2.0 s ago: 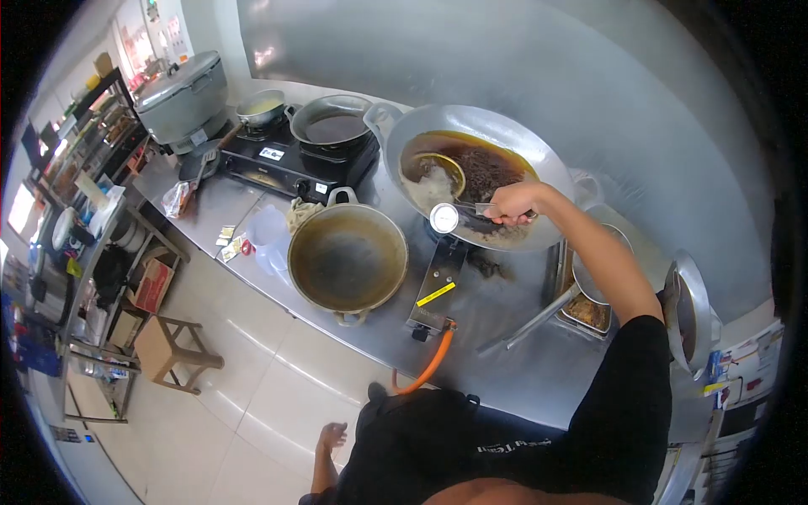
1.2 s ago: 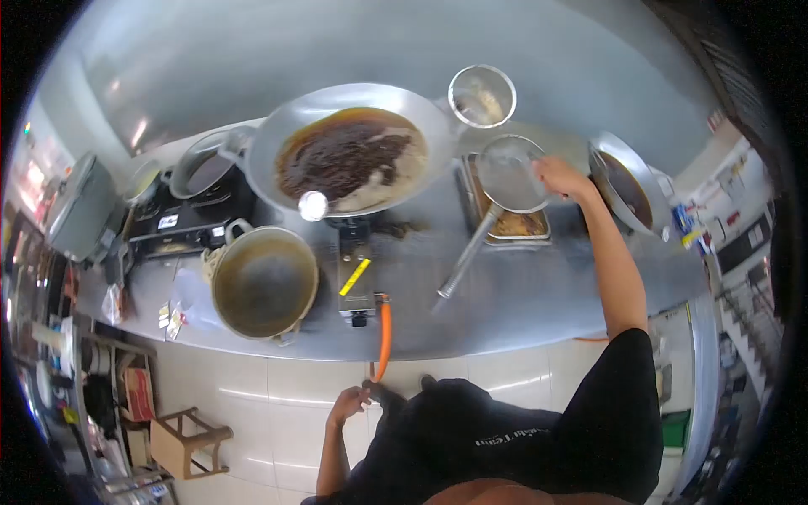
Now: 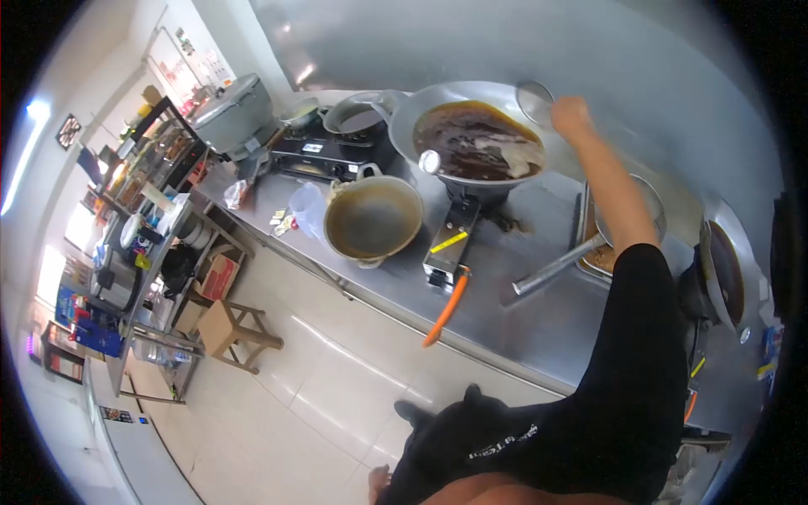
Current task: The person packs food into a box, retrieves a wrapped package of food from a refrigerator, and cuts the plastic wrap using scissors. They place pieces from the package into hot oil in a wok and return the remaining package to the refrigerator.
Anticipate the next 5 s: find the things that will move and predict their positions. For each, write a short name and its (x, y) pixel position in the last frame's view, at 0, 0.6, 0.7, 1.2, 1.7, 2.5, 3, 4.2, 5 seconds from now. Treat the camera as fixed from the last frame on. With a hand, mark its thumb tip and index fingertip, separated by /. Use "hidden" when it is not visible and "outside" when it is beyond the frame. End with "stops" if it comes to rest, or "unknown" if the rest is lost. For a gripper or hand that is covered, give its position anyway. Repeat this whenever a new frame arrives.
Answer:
small mesh skimmer: (537, 104) (468, 142) (441, 149) (599, 119) (632, 215) hidden hidden hidden hidden
left hand: (394, 470)/(390, 470) (388, 471)/(386, 474) (379, 437)/(379, 441) (409, 425)/(405, 427) (365, 457)/(365, 457) outside outside unknown
right hand: (560, 121)/(565, 123) (482, 167)/(494, 166) (481, 168)/(498, 172) (636, 201)/(636, 212) (644, 255)/(641, 253) outside unknown

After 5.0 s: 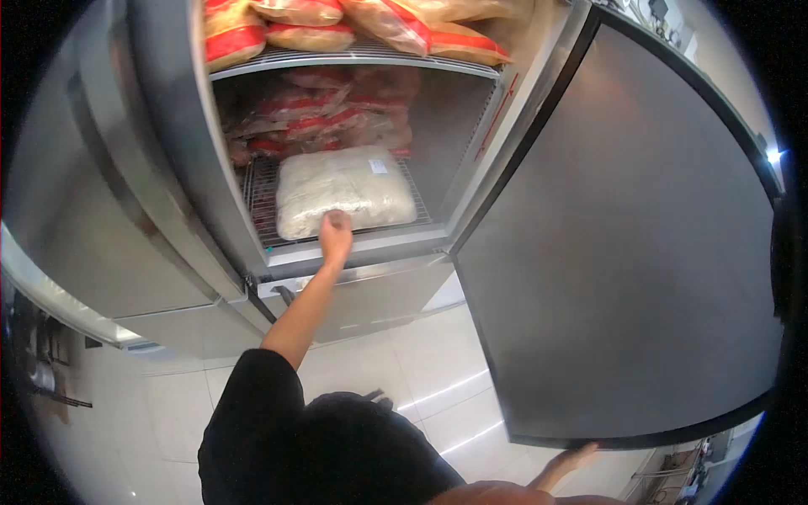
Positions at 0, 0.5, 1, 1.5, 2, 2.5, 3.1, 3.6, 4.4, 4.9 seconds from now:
steel refrigerator door: (625, 246) (616, 209) stops
plastic-wrapped food package: (345, 191) (343, 193) (344, 201) (401, 203) (491, 386) outside outside outside hidden hidden
left hand: (347, 218)/(342, 216) (279, 183)/(272, 187) (283, 179)/(277, 186) (314, 177)/(322, 187) (471, 325)/(467, 315) (614, 476)/(610, 474) outside outside unknown
right hand: (595, 444)/(599, 440) (473, 246)/(480, 241) (403, 177)/(409, 190) (465, 211)/(466, 223) (540, 458)/(532, 458) outside unknown

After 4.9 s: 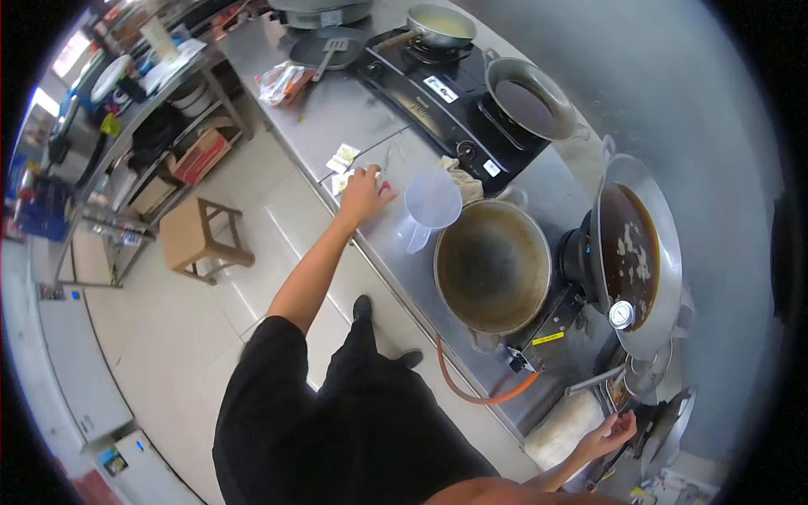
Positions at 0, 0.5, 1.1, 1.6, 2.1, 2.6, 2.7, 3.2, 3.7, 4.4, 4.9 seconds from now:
red-handled scissors: (384, 183) (359, 173) outside outside (606, 491) (617, 481) (617, 480) (616, 483) (622, 478) (619, 474) (625, 459)
left hand: (383, 194)/(373, 173) (361, 175)/(338, 146) outside (519, 500)/(538, 487) (560, 427)/(563, 419) (554, 434)/(549, 423) (554, 433)/(548, 422) (557, 434)/(549, 423) (557, 435)/(550, 424) (564, 436)/(560, 428) (563, 435)/(558, 427)
right hand: (617, 417)/(630, 414) (543, 464)/(557, 463) outside outside (590, 486)/(583, 485) (586, 480)/(581, 476) (586, 479)/(580, 475) (587, 481)/(572, 481) (597, 472)/(585, 470) (590, 467)/(581, 465) (608, 448)/(596, 448)

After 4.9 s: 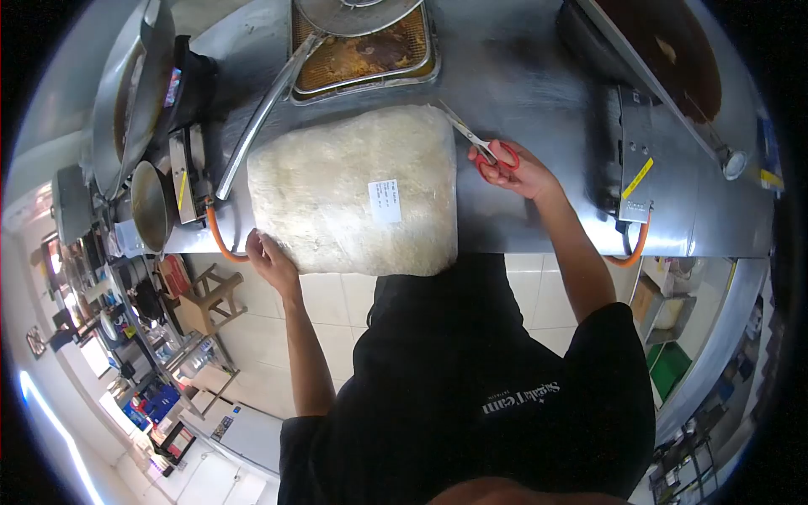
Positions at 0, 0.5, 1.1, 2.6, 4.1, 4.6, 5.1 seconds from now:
plastic-wrapped food package: (353, 192) (356, 195) (361, 190) (359, 203) (335, 192) (342, 201) (355, 201)
red-handled scissors: (481, 145) (443, 98) (505, 102) hidden (315, 113) (508, 119) (518, 135)
left hand: (264, 236)/(256, 231) (263, 236)/(256, 231) (420, 101)/(426, 98) (435, 94)/(433, 89) (350, 267)/(358, 253) (314, 307)/(314, 302) (306, 294)/(305, 290)
right hand: (495, 139)/(471, 158) (435, 99)/(444, 118) (506, 124)/(506, 106) (453, 105)/(452, 94) (327, 104)/(322, 98) (518, 135)/(515, 107) (425, 135)/(430, 105)

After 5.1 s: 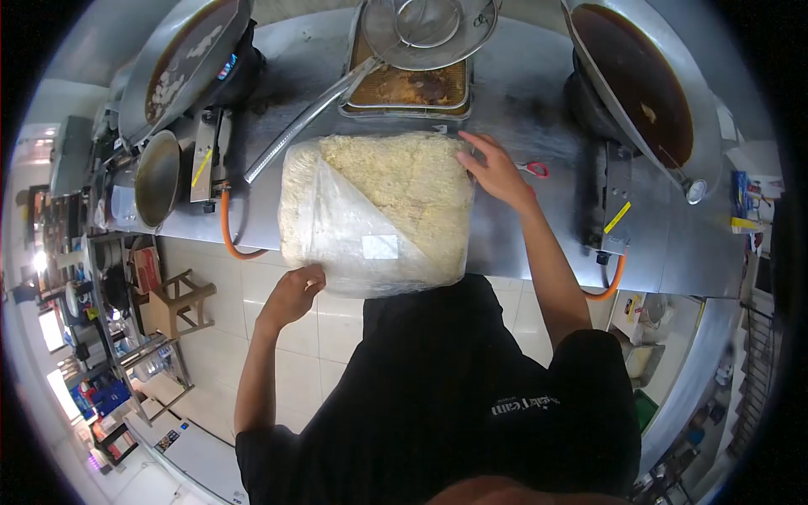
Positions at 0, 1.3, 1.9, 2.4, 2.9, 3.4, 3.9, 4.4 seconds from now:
pale breaded food pieces: hidden (426, 173) (379, 153) (294, 148) (147, 51) (196, 43) stops
left hand: (320, 287)/(321, 283) (395, 174)/(380, 147) (319, 137)/(290, 113) (234, 173)/(217, 145) (202, 230)/(204, 231) (199, 235)/(200, 237) (298, 192)/(296, 177) (406, 196)/(400, 184)
right hand: (461, 158)/(466, 137) (444, 197)/(448, 169) (425, 207)/(436, 169) (298, 193)/(286, 165) (121, 77)/(127, 53) (146, 39)/(151, 30) (412, 95)/(427, 83) (440, 240)/(445, 213)

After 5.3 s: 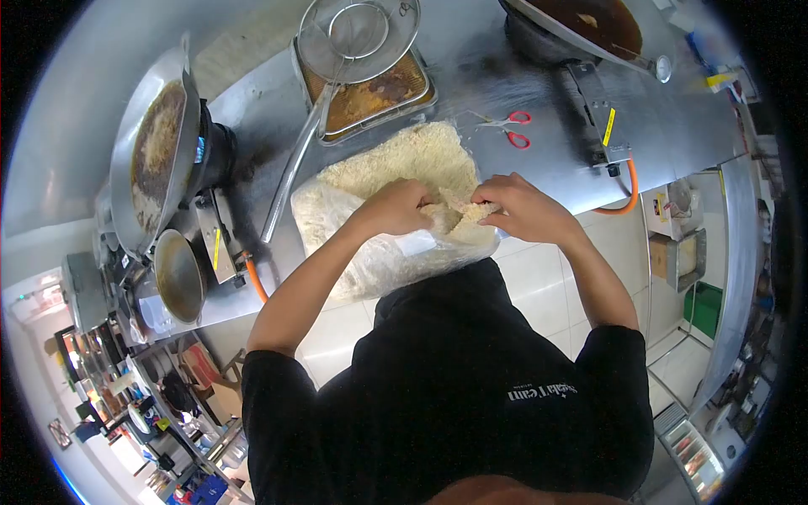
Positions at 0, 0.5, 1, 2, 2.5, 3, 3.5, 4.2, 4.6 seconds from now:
pale breaded food pieces: (460, 220) (445, 166) (390, 114) (165, 166) (159, 148) stops
pale breaded food slice: hidden hidden hidden hidden hidden hidden (401, 166) (387, 174) (370, 171)
left hand: (426, 226)/(424, 209) (413, 167)/(411, 148) (314, 145)/(311, 114) (127, 197)/(121, 180) unknown
right hand: (488, 221)/(480, 204) (465, 161)/(458, 141) (402, 118)/(384, 87) (139, 159)/(134, 153) (68, 147)/(65, 138) (430, 147)/(426, 139) (356, 172)/(349, 151) (371, 175)/(359, 158) (355, 170)/(341, 159)

